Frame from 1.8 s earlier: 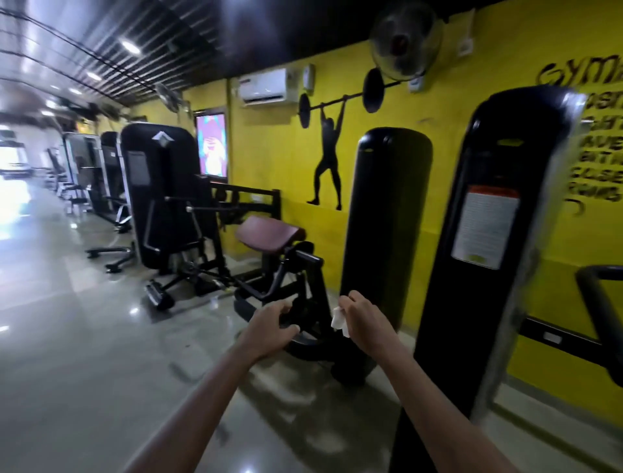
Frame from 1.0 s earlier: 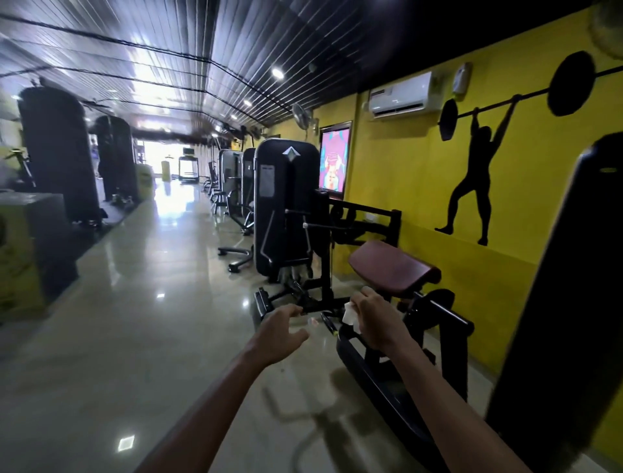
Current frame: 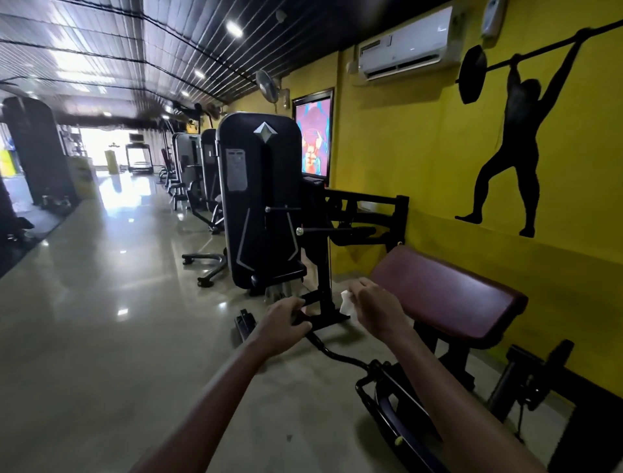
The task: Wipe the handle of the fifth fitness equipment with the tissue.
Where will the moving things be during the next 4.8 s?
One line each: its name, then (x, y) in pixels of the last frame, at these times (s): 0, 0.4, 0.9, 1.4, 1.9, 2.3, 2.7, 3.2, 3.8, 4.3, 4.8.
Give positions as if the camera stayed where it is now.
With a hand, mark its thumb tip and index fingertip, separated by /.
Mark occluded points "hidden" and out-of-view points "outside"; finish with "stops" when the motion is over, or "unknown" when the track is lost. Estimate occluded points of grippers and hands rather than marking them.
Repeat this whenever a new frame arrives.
white tissue: (348, 303) (356, 257) (389, 251) (412, 272) (406, 293) (382, 319) (379, 360) (390, 404) (399, 427) (397, 427) (393, 416)
left hand: (308, 320)/(305, 302) (322, 263)/(321, 251) (348, 248)/(353, 240) (373, 261)/(386, 258) (383, 278)/(401, 277) (380, 299)/(397, 303) (385, 338)/(405, 347) (406, 384)/(427, 393) (413, 410)/(437, 418) (416, 411)/(439, 415) (413, 407)/(435, 413)
right hand: (352, 291)/(351, 289) (358, 247)/(361, 250) (392, 248)/(394, 250) (417, 269)/(417, 273) (410, 291)/(409, 293) (379, 318)/(383, 320) (375, 361)/(374, 362) (384, 400)/(388, 406) (394, 418)/(400, 434) (394, 419)/(400, 435) (386, 410)/(393, 419)

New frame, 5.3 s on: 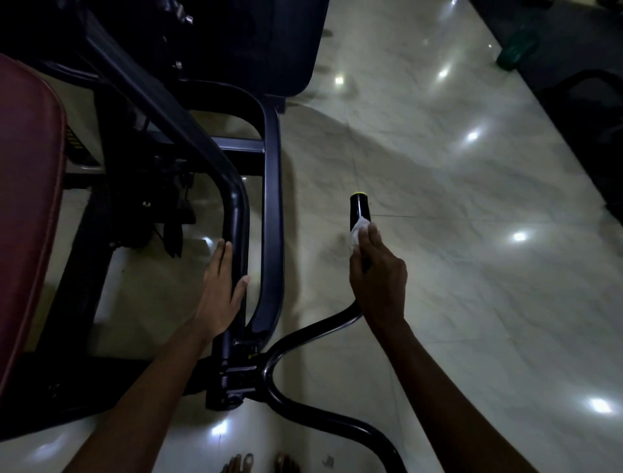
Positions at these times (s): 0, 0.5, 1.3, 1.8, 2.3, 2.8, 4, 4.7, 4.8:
white tissue: (358, 230) (360, 214) (368, 226) (364, 234) (367, 233) (351, 198) hidden (358, 199) (365, 202)
left hand: (247, 272)/(227, 242) (246, 273)/(228, 244) (248, 273)/(231, 241) (246, 277)/(227, 246) (247, 277)/(228, 248) (246, 277)/(228, 247) (243, 291)/(227, 260) stops
right hand: (358, 243)/(359, 227) (362, 219)/(362, 213) (369, 216)/(362, 240) (368, 224)/(356, 243) (369, 226)/(363, 255) (352, 212)/(352, 195) (346, 278)/(357, 278) (359, 203)/(358, 211) (362, 208)/(354, 214)

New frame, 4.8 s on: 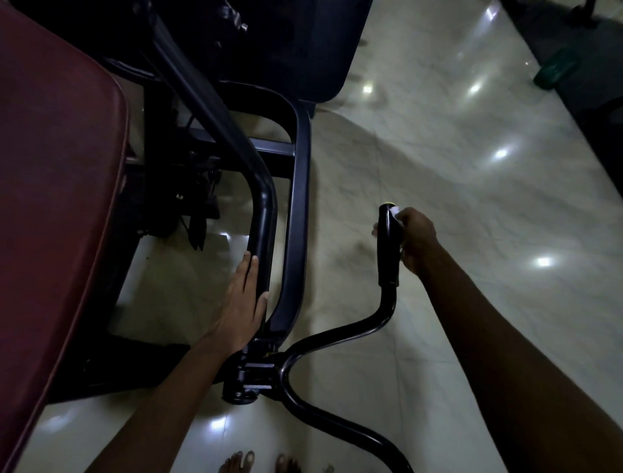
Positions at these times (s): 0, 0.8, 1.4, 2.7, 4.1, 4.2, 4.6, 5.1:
white tissue: (395, 212) (395, 256) (474, 351) (418, 468) outside outside outside outside
left hand: (268, 289)/(253, 255) (290, 339)/(279, 294) (307, 467)/(304, 384) (319, 425)/(309, 344) (323, 395)/(317, 336) (323, 397)/(317, 335) (322, 400)/(317, 338) (324, 408)/(317, 341)
right hand: (392, 217)/(383, 223) (405, 253)/(403, 259) (498, 364)/(485, 366) outside outside outside outside outside

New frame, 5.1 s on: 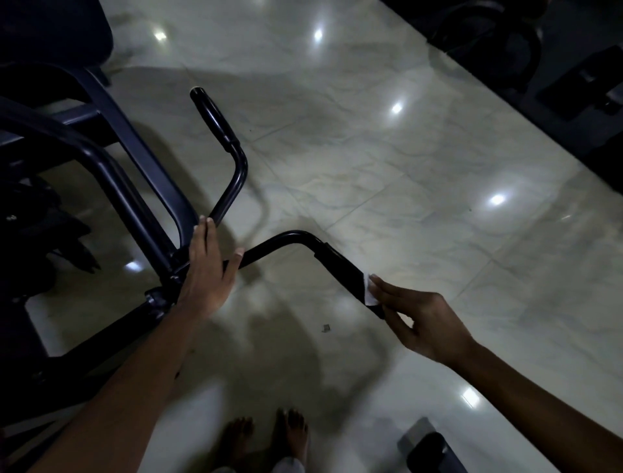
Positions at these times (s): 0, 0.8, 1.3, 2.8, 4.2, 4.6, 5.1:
white tissue: (370, 290) (335, 257) (342, 257) (326, 244) hidden (323, 261) (379, 138)
left hand: (241, 250)/(210, 219) (240, 248)/(208, 221) (241, 249)/(210, 222) (241, 249)/(211, 221) (240, 251)/(210, 221) (241, 250)/(210, 220) (243, 192)/(229, 149)
right hand: (385, 306)/(372, 279) (340, 252)/(332, 252) (341, 253)/(346, 271) (327, 244)/(322, 246) (373, 318)/(384, 322) (346, 281)/(324, 263) (388, 146)/(376, 128)

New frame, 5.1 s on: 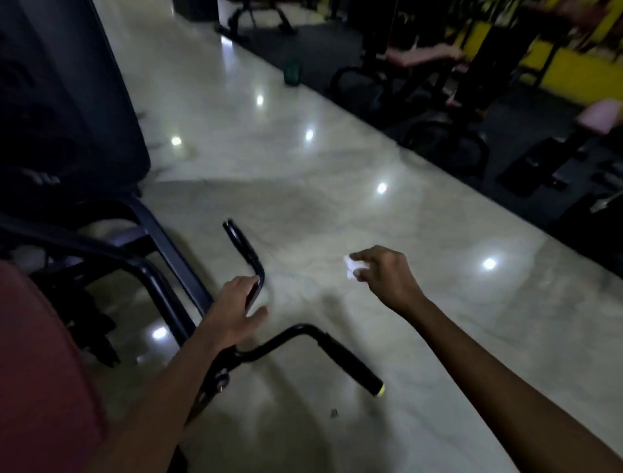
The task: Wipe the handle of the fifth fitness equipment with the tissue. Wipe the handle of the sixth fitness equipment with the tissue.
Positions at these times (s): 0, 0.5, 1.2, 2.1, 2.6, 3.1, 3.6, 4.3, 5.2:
white tissue: (354, 266) (502, 109) outside hidden hidden hidden hidden hidden hidden
left hand: (267, 303)/(257, 273) (354, 150)/(346, 98) outside unknown
right hand: (360, 271)/(352, 260) (498, 102)/(513, 122) unknown

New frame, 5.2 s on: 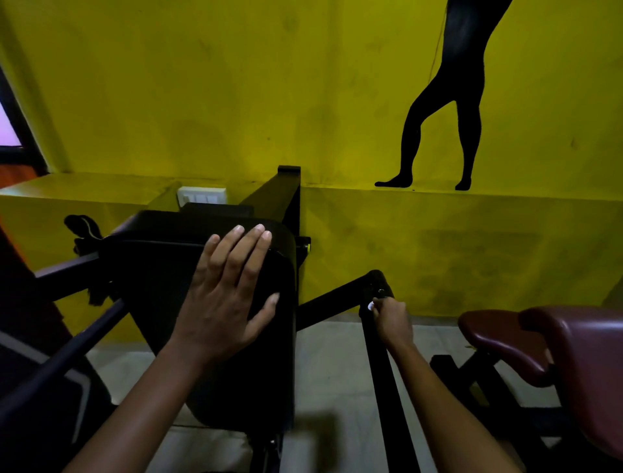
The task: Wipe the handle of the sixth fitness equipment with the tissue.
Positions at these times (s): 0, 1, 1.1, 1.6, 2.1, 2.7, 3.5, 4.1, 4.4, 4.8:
white tissue: (371, 306) (366, 312) (367, 313) (372, 321) (373, 340) (377, 352) (388, 399) (388, 403) (392, 412) (391, 431)
left hand: (275, 287)/(262, 231) (279, 284)/(263, 229) (279, 286)/(262, 230) (275, 289)/(263, 232) (278, 293)/(260, 234) (274, 298)/(261, 237) (277, 305)/(262, 241) stops
right hand: (375, 306)/(375, 312) (377, 328)/(371, 325) (378, 326)/(372, 327) (380, 335)/(374, 339) (386, 349)/(381, 351) (388, 370)/(380, 365) (398, 416)/(388, 402) (401, 426)/(390, 415) (397, 434)/(390, 434) (409, 468)/(391, 449)

